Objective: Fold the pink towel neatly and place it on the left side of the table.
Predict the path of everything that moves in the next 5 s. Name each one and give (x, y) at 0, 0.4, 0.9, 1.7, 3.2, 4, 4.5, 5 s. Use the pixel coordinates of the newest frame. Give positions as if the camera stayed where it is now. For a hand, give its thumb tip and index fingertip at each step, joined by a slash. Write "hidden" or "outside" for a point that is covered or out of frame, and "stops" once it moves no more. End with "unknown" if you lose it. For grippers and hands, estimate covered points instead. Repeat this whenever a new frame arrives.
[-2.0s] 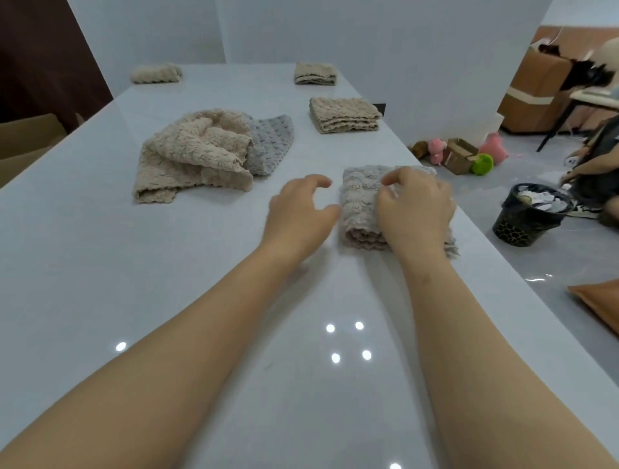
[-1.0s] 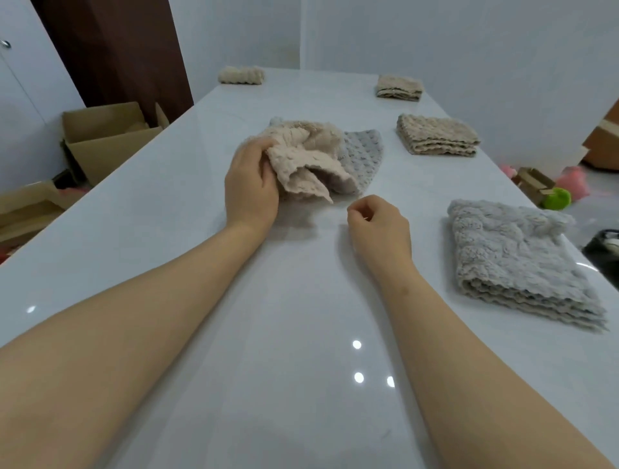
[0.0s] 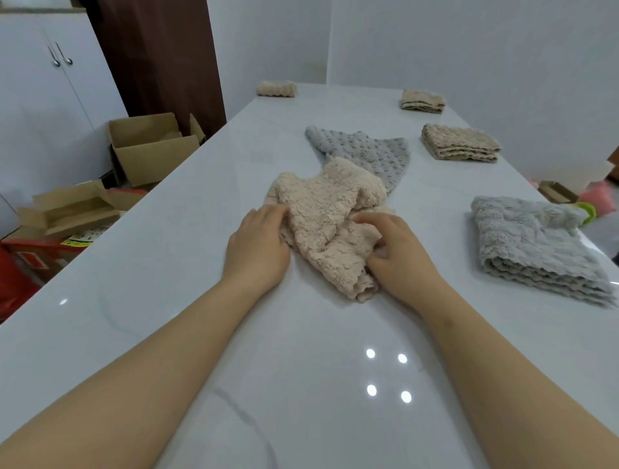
pink textured towel: (329, 220) (333, 215) (330, 228) (328, 217) (314, 281) (308, 282) (310, 258) (296, 245)
left hand: (277, 232)/(289, 201) (290, 224)/(294, 229) (291, 242)/(296, 215) (255, 213)/(279, 206) (277, 238)/(284, 209) (195, 370)/(237, 325) (220, 230)/(231, 218) (218, 212)/(227, 215)
right hand: (372, 252)/(350, 220) (368, 244)/(345, 234) (390, 216)/(374, 198) (405, 224)/(394, 222) (355, 242)/(348, 247) (368, 311)/(388, 298) (379, 233)/(391, 235) (359, 214)/(365, 218)

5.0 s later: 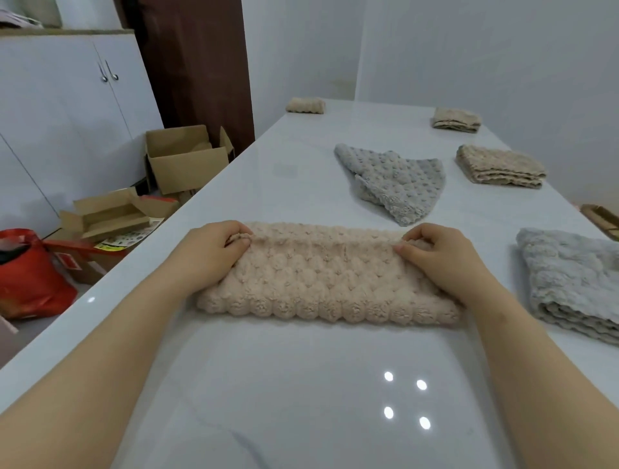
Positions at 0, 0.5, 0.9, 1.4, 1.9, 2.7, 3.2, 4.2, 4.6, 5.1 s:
pink textured towel: (326, 274) (326, 275) (334, 270) (327, 266) (331, 262) (331, 265) (336, 266) (298, 258) (282, 249) (281, 257)
left hand: (247, 234)/(256, 237) (243, 231)/(245, 225) (235, 213)/(242, 209) (253, 217)/(252, 221) (255, 206)/(259, 202) (248, 213)/(255, 199) (328, 270)/(320, 233) (277, 203)/(292, 215) (264, 218)/(269, 205) (255, 248)/(260, 232)
right hand: (393, 243)/(399, 248) (422, 251)/(415, 248) (441, 239)/(442, 239) (412, 229)/(411, 229) (413, 219)/(413, 227) (403, 238)/(419, 216) (407, 256)/(427, 209) (339, 194)/(333, 176) (357, 235)/(354, 220) (338, 244)/(334, 230)

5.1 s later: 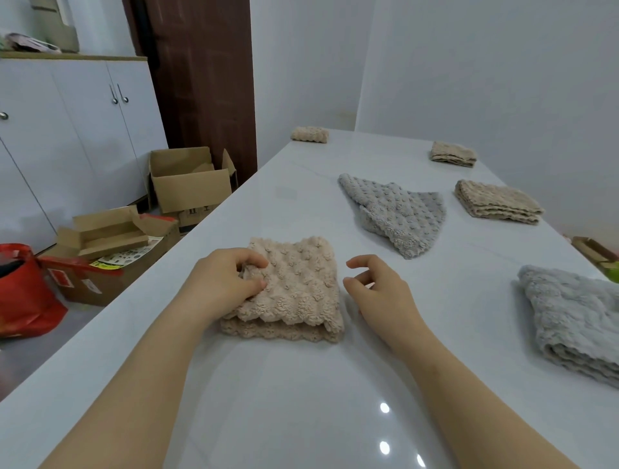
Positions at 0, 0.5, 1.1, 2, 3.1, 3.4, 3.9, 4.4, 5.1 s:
pink textured towel: (290, 288) (290, 288) (294, 290) (297, 286) (253, 298) (151, 239) (92, 202) (206, 160) (281, 171)
left hand: (264, 278)/(270, 263) (276, 256)/(271, 219) (281, 275)/(276, 250) (290, 271)/(251, 226) (221, 277)/(213, 251) (111, 220)/(110, 202) (66, 170)/(67, 159) (185, 141)/(190, 129) (269, 157)/(274, 146)
right hand: (347, 277)/(344, 263) (304, 272)/(301, 240) (308, 289)/(301, 266) (312, 290)/(321, 245) (262, 270)/(271, 273) (150, 221)/(167, 222) (98, 186)/(112, 187) (211, 148)/(218, 152) (283, 155)/(298, 164)

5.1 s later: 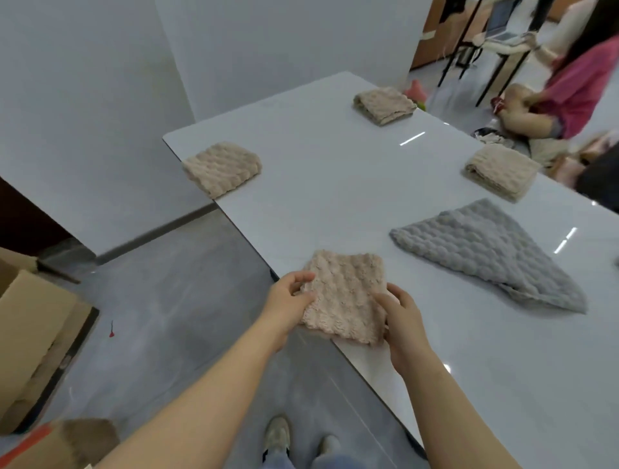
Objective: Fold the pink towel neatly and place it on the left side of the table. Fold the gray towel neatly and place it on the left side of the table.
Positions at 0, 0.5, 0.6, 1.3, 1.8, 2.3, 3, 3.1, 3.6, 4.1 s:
pink textured towel: (343, 295) (348, 285) (347, 284) (344, 280) stops
gray textured towel: (488, 251) (488, 251) (488, 251) (480, 267) (477, 344) (506, 401) outside (612, 452) (585, 387) outside
left hand: (313, 293)/(317, 276) (313, 283)/(318, 268) (314, 283)/(317, 268) (381, 318)/(384, 301) (421, 417)/(428, 420) outside/(478, 435) outside outside (607, 427)/(613, 437) outside
right hand: (373, 292)/(380, 279) (407, 276)/(413, 259) (416, 270)/(426, 249) (445, 302)/(444, 308) (462, 427)/(473, 440) outside outside outside outside outside

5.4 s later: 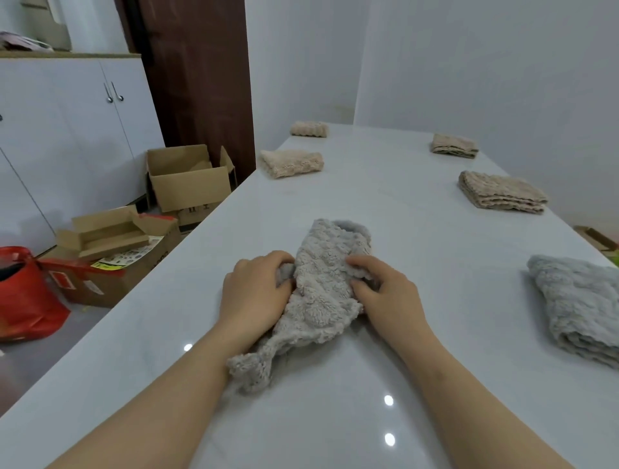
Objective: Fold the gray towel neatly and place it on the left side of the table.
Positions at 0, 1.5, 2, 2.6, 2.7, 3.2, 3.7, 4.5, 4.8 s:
gray textured towel: (319, 290) (346, 358) (340, 347) (340, 344) (338, 348) (343, 341) (348, 317) (354, 300) (351, 294)
left hand: (291, 267)/(298, 260) (321, 263)/(333, 248) (295, 259)/(291, 259) (300, 278)/(303, 259) (298, 273)/(302, 261) outside/(305, 368) (261, 347)/(268, 323) (286, 277)/(272, 279) (301, 299)/(276, 263)
right hand: (353, 278)/(342, 255) (372, 276)/(379, 283) (362, 271)/(368, 262) (365, 279)/(366, 262) (359, 280)/(359, 266) (329, 370)/(349, 369) (312, 396)/(317, 324) (366, 323)/(364, 302) (406, 310)/(389, 310)

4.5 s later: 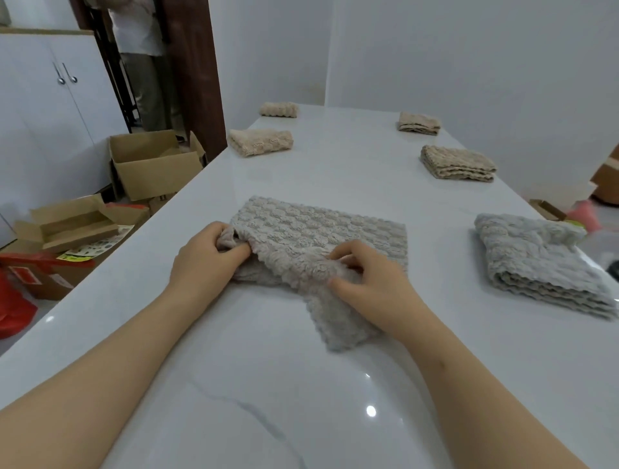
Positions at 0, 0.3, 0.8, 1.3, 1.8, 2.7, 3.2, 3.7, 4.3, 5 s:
gray textured towel: (317, 256) (315, 252) (307, 247) (303, 253) (305, 253) (303, 264) (302, 265) (300, 263) (296, 270) (298, 262)
left hand: (254, 240)/(241, 243) (270, 259)/(245, 229) (227, 225)/(232, 227) (227, 249)/(210, 217) (224, 249)/(222, 229) (207, 231)/(208, 230) (220, 247)/(217, 235) (221, 248)/(197, 229) (201, 251)/(202, 251) (227, 222)/(227, 219)
right hand: (329, 275)/(326, 256) (364, 263)/(349, 263) (346, 273)/(340, 267) (370, 242)/(370, 257) (357, 268)/(369, 248) (397, 252)/(398, 259) (399, 239)/(402, 250) (401, 250)/(396, 244) (391, 256)/(394, 263) (383, 236)/(384, 237)

